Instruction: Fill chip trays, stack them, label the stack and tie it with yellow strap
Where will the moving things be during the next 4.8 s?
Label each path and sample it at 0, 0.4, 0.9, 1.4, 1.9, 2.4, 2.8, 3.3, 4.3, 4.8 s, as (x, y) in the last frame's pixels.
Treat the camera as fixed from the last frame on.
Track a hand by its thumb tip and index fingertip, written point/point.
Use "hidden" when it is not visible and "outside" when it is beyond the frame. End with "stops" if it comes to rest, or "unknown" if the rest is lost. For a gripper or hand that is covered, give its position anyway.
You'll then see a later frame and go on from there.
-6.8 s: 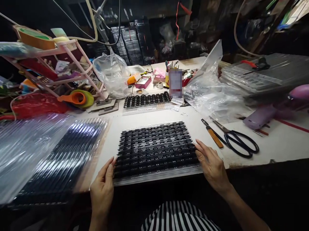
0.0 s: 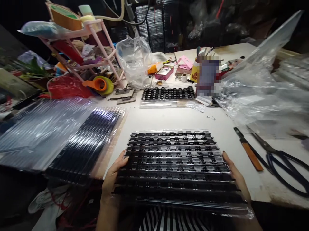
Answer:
clear plastic tray of black chips: (175, 166) (172, 157) (170, 158) (172, 157) (171, 157) (173, 156) (171, 154) (169, 152) (172, 151) (173, 152)
left hand: (130, 156)/(131, 143) (123, 154)/(129, 141) (127, 157)/(126, 145) (127, 158)/(127, 150) (127, 159)/(125, 143) (124, 156)/(128, 143) (125, 158)/(126, 142) (123, 158)/(123, 144) (127, 155)/(126, 142) (127, 155)/(130, 141)

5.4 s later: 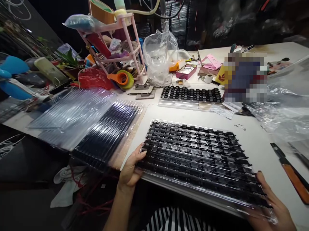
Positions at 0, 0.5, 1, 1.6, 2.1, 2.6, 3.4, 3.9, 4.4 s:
clear plastic tray of black chips: (194, 158) (194, 157) (190, 150) (192, 150) (191, 151) (191, 151) (192, 154) (193, 157) (192, 154)
left hand: (146, 151)/(149, 138) (146, 150)/(148, 138) (138, 151)/(135, 138) (141, 154)/(140, 139) (143, 154)/(142, 138) stops
right hand: (256, 176)/(249, 169) (259, 173)/(245, 166) (254, 167)/(238, 157) (255, 170)/(244, 159) (257, 175)/(246, 165) (250, 177)/(250, 167) (250, 183)/(250, 169) (253, 185)/(258, 179) (255, 179)/(255, 175)

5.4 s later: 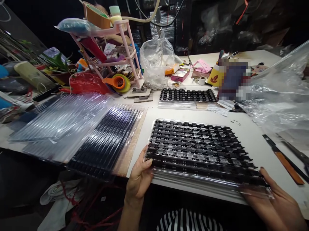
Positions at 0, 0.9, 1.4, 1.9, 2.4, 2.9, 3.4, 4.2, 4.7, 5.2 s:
clear plastic tray of black chips: (196, 151) (196, 147) (195, 144) (195, 145) (195, 144) (194, 142) (194, 144) (196, 144) (196, 141) (193, 139)
left hand: (151, 158)/(149, 141) (152, 156)/(147, 138) (149, 152)/(142, 138) (150, 151)/(141, 136) (140, 154)/(146, 141) (144, 155)/(147, 141) (141, 153)/(150, 145) (144, 153)/(153, 145) (143, 152)/(150, 144) (143, 151)/(144, 138)
right hand: (258, 172)/(250, 162) (253, 162)/(244, 152) (256, 160)/(244, 149) (257, 159)/(244, 147) (257, 166)/(247, 153) (255, 163)/(247, 154) (253, 167)/(243, 157) (258, 165)/(244, 155) (256, 166)/(248, 153) (258, 164)/(250, 154)

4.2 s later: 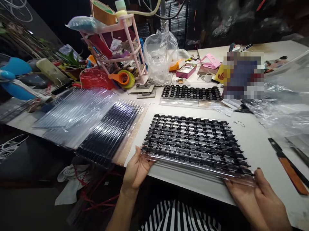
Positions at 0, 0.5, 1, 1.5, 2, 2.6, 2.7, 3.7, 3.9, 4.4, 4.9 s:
clear plastic tray of black chips: (191, 142) (191, 139) (188, 137) (189, 136) (191, 136) (190, 139) (191, 140) stops
left hand: (140, 146)/(148, 140) (139, 145)/(146, 138) (139, 145)/(142, 133) (141, 141)/(143, 134) (140, 146)/(145, 135) (139, 146)/(148, 146) (139, 146)/(147, 147) (136, 145)/(146, 144) (138, 146)/(148, 145) (141, 144)/(150, 145) (141, 144)/(149, 143)
right hand: (254, 168)/(241, 157) (251, 169)/(244, 156) (252, 167)/(245, 156) (253, 167)/(247, 155) (255, 168)/(250, 159) (254, 169)/(246, 163) (255, 171)/(245, 166) (262, 175)/(241, 170) (260, 176)/(242, 169) (258, 176)/(241, 172) (255, 175)/(236, 174)

